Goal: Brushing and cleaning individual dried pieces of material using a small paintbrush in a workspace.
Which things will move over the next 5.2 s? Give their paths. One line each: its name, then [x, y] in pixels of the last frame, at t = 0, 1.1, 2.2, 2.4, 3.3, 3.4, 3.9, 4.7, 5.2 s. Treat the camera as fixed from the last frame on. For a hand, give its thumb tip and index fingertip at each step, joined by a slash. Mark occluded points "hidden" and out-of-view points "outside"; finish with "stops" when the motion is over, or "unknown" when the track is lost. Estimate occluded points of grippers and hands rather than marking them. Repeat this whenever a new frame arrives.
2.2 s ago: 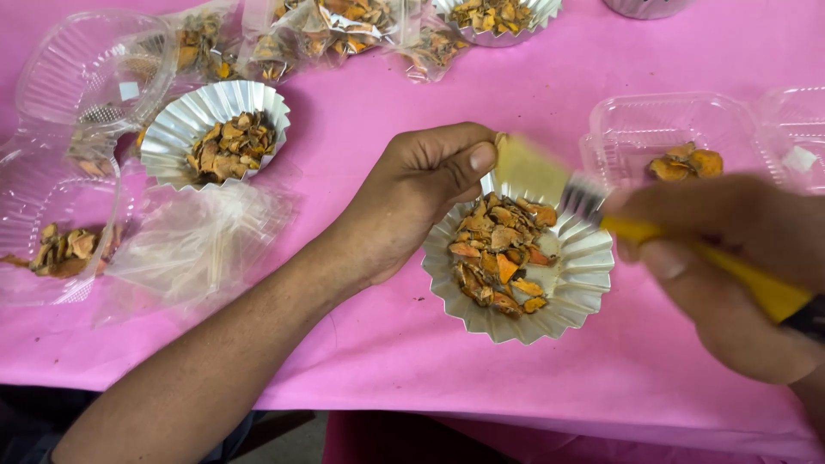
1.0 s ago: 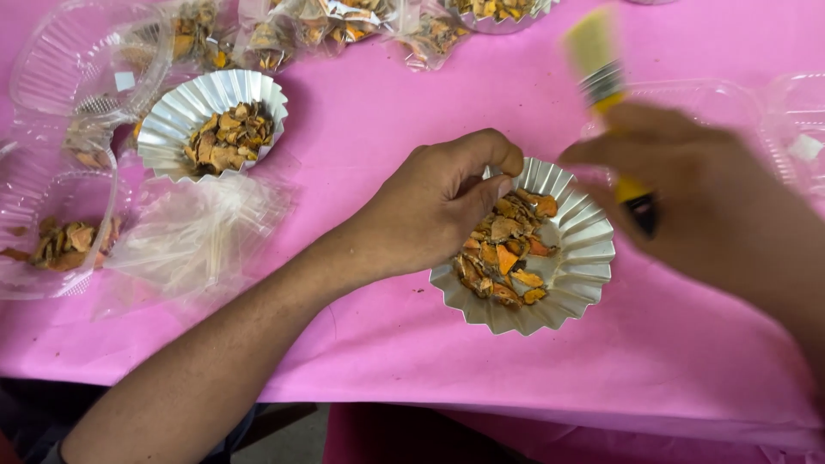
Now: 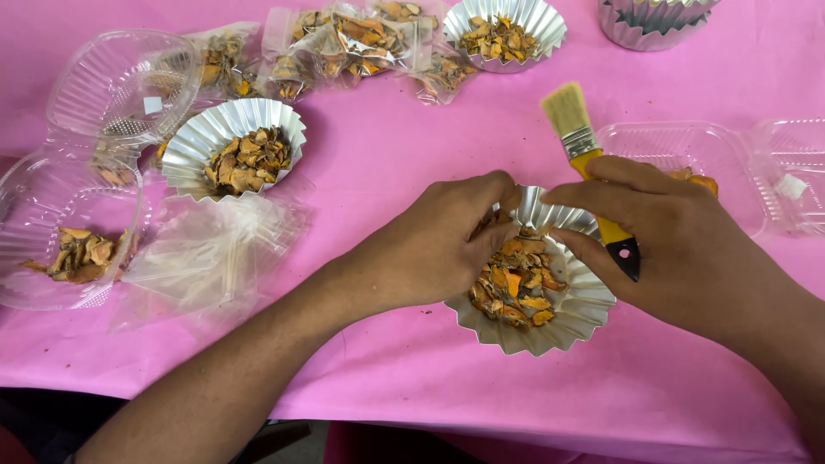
yellow-handled paintbrush: [593, 174] [610, 193] [663, 212] [653, 235] [679, 153] [615, 171] [631, 200] [679, 229] [659, 248]
long curled dried orange slice: hidden [546, 202] [515, 196] [509, 198] [516, 199] [523, 208] [561, 181] [537, 167] [533, 172]
left hand: [508, 226]/[507, 228] [539, 220]/[550, 234] [503, 203]/[481, 229] [492, 224]/[482, 237] [502, 215]/[475, 231] [504, 228]/[491, 243] [541, 205]/[544, 221] [515, 179]/[507, 205] [514, 182]/[509, 207]
right hand: [565, 239]/[549, 210] [563, 212]/[564, 208] [712, 223]/[660, 190] [674, 233]/[635, 225] [677, 172]/[625, 177] [602, 186]/[577, 176] [567, 197]/[566, 205] [710, 223]/[668, 201] [694, 238]/[647, 217]

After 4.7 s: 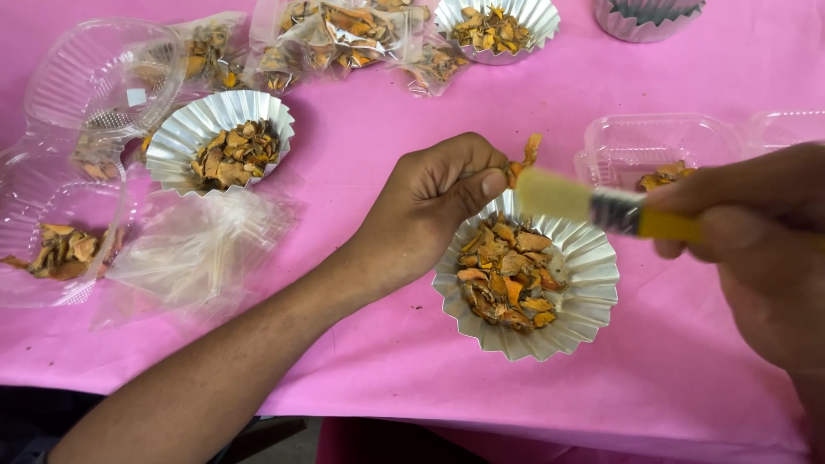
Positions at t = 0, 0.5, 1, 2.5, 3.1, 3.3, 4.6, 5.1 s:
yellow-handled paintbrush: [670, 222] [650, 242] [638, 247] [623, 188] [626, 189] [665, 216] [640, 214] [640, 238]
long curled dried orange slice: [525, 160] [521, 165] [522, 164] [538, 197] [523, 205] [498, 168] [508, 191] [500, 178]
left hand: [502, 172]/[494, 199] [501, 176]/[497, 201] [498, 177]/[500, 199] [516, 186]/[526, 206] [512, 210]/[519, 227] [491, 176]/[468, 203] [501, 190]/[455, 208] [506, 189]/[467, 211]
right hand: [702, 216]/[659, 194] [685, 231]/[638, 210] [672, 236]/[629, 225] [564, 207]/[557, 193] [567, 193]/[555, 196] [712, 212]/[662, 215] [667, 229]/[639, 196] [681, 255]/[632, 225]

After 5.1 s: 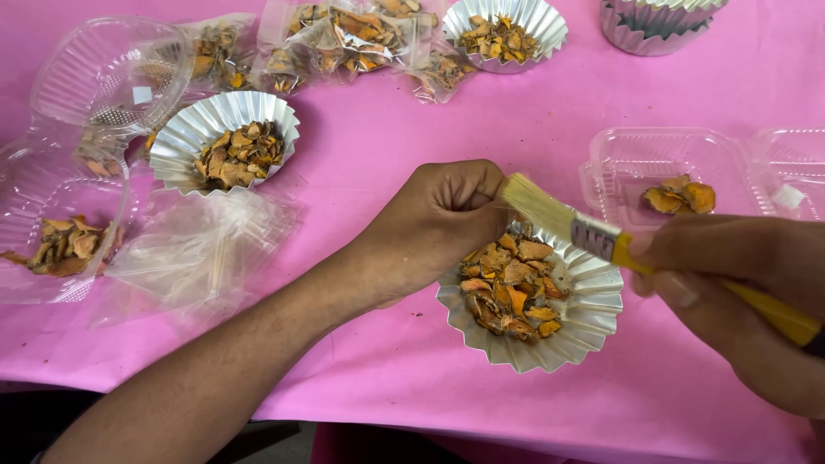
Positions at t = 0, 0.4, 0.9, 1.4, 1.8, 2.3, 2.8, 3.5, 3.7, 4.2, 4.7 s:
yellow-handled paintbrush: [647, 258] [675, 250] [718, 162] [787, 113] [760, 127] [624, 205] [674, 183] [691, 254] [653, 263] [640, 256] [664, 254]
long curled dried orange slice: [509, 193] [510, 192] [516, 191] [683, 142] hidden hidden hidden hidden hidden hidden hidden
ragged dried tan slice: hidden hidden hidden hidden hidden [536, 240] [539, 227] [525, 224] [516, 208] [521, 182] [509, 190]
left hand: [514, 205]/[475, 225] [505, 203]/[485, 222] [509, 203]/[480, 223] [523, 259]/[517, 257] [511, 278]/[494, 303] [523, 237]/[537, 253] [510, 240]/[501, 256] [493, 255]/[481, 249] [492, 240]/[480, 237] [506, 192]/[497, 216] [499, 191]/[488, 216]
right hand: [688, 277]/[639, 245] [699, 266]/[659, 242] [719, 179]/[678, 179] [677, 170]/[673, 160] [659, 180]/[668, 160] [569, 256]/[558, 217] [680, 203]/[633, 171] [823, 231]/[705, 218] [785, 235]/[662, 231] [742, 271]/[725, 319] [730, 276]/[661, 245]

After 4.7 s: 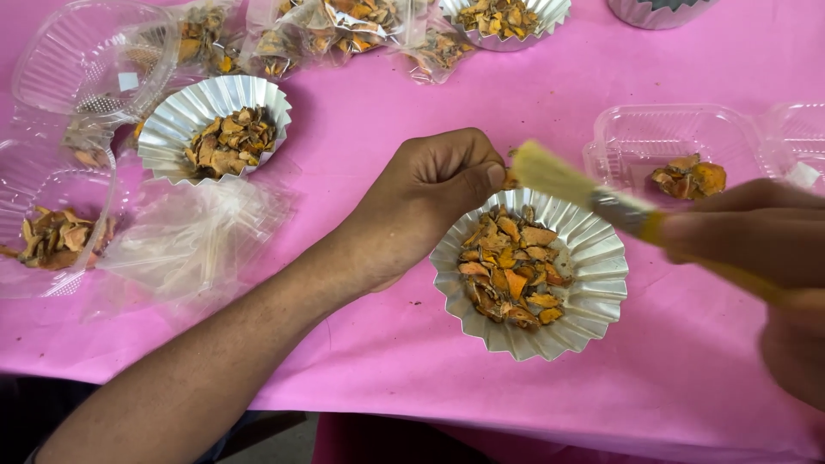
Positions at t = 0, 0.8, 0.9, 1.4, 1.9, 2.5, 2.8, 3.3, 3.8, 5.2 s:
yellow-handled paintbrush: [677, 235] [686, 225] [638, 227] [662, 221] [704, 188] [640, 171] [650, 175] [624, 185] [756, 171] [693, 214]
ragged dried tan slice: [512, 169] [516, 165] [512, 154] [508, 169] [527, 179] [558, 197] [566, 204] [550, 214] [517, 160] [515, 185]
left hand: [501, 171]/[489, 198] [497, 168]/[482, 194] [498, 166]/[481, 195] [498, 162]/[478, 192] [509, 192]/[495, 208] [548, 225]/[529, 227] [528, 187]/[532, 212] [537, 219]/[537, 233] [504, 170]/[499, 190] [508, 196]/[505, 208]
right hand: [748, 257]/[673, 225] [755, 258]/[697, 243] [712, 246]/[637, 210] [783, 263]/[726, 238] [781, 189]/[695, 185] [584, 230]/[586, 189] [583, 230]/[596, 218] [581, 234]/[577, 225] outside/[716, 160] [813, 231]/[701, 204]

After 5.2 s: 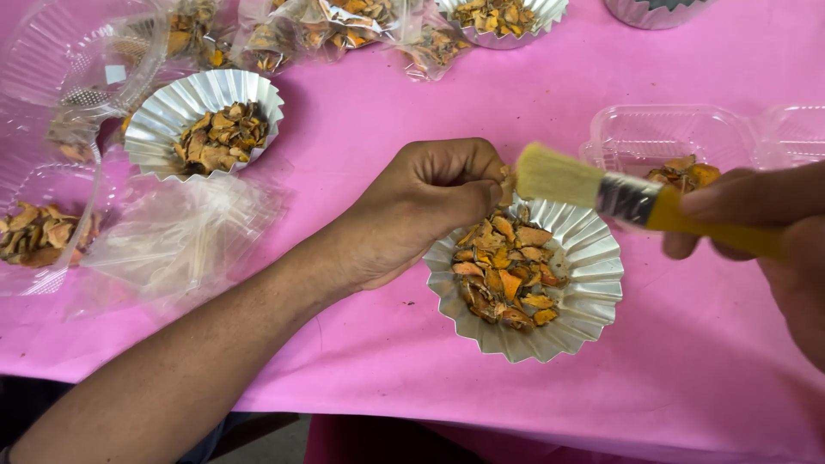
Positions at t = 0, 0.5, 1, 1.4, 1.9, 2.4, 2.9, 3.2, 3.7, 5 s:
yellow-handled paintbrush: [686, 214] [608, 168] [751, 103] [614, 168] [706, 195] [679, 216] [660, 216] [663, 210] [651, 166] [691, 184]
ragged dried tan slice: [508, 183] [548, 226] [644, 173] stops
pointed dried orange-brown slice: hidden hidden hidden hidden [515, 183] [508, 162] [515, 179] [512, 175] [551, 199] [531, 200]
left hand: [500, 194]/[497, 207] [529, 230]/[518, 247] [492, 231]/[479, 250] [496, 228]/[486, 265] [507, 181]/[517, 195] [496, 167]/[500, 176] [504, 182]/[516, 187] [497, 176]/[511, 187] [478, 216]/[546, 210] [508, 185]/[492, 221]
right hand: [806, 232]/[694, 204] [568, 221]/[565, 216] [676, 146]/[685, 147] [579, 213]/[574, 201] [744, 185]/[713, 164] [814, 205]/[685, 202] [710, 219]/[638, 213] [718, 226]/[643, 209] [619, 214]/[598, 180] [645, 207]/[647, 197]

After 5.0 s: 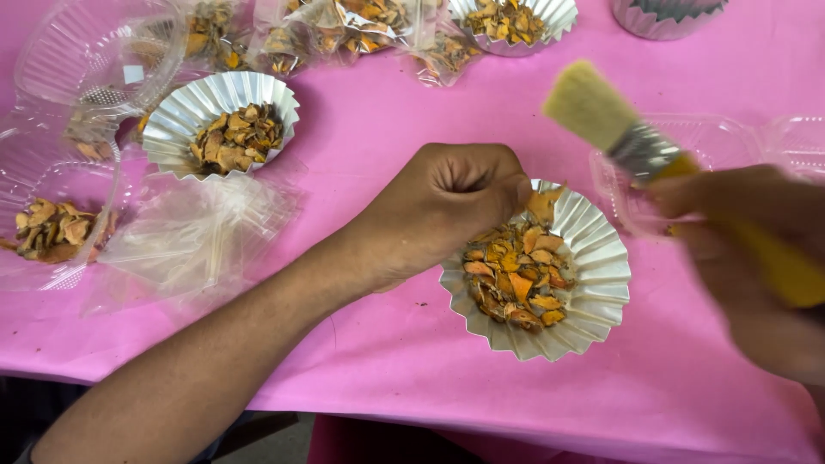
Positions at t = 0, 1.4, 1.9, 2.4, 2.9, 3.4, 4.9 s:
yellow-handled paintbrush: [696, 191] [672, 247] [669, 259] [659, 248] [701, 158] [786, 98] [699, 200]
pointed dried orange-brown slice: [544, 205] [519, 179] [524, 178] [526, 176] [535, 186] [707, 144] hidden
left hand: [521, 191]/[506, 225] [505, 175]/[481, 200] [507, 171]/[479, 200] [507, 166]/[477, 198] [510, 189]/[493, 211] [515, 233]/[518, 244] [511, 197]/[507, 214]
right hand: [651, 213]/[653, 203] [682, 281]/[650, 234] [675, 281]/[642, 247] [674, 252]/[648, 233] [693, 181]/[651, 156] [697, 144]/[713, 137] [724, 220]/[717, 167]

